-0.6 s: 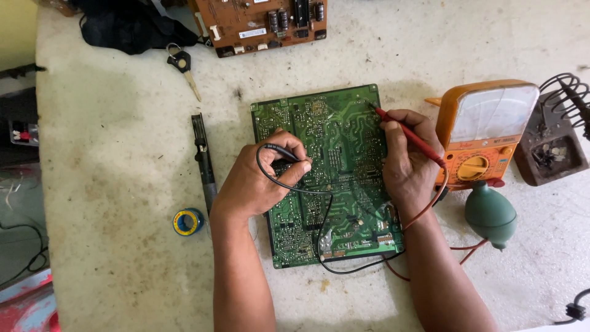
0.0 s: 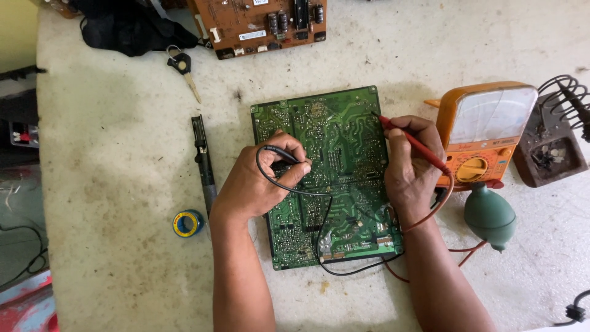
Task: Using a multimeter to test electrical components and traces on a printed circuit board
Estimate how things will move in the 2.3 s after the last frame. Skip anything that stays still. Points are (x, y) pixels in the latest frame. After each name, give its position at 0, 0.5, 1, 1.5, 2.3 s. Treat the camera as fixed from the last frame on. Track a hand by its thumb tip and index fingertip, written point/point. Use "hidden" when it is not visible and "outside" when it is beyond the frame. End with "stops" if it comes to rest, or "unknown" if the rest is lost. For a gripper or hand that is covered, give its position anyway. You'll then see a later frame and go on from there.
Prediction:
red multimeter probe: (414, 143) (411, 142) (409, 145) (398, 146) (397, 148)
right hand: (397, 127)/(394, 121) (396, 126)/(393, 121) (388, 131)/(384, 125) (375, 137)/(373, 129) (375, 139)/(373, 130)

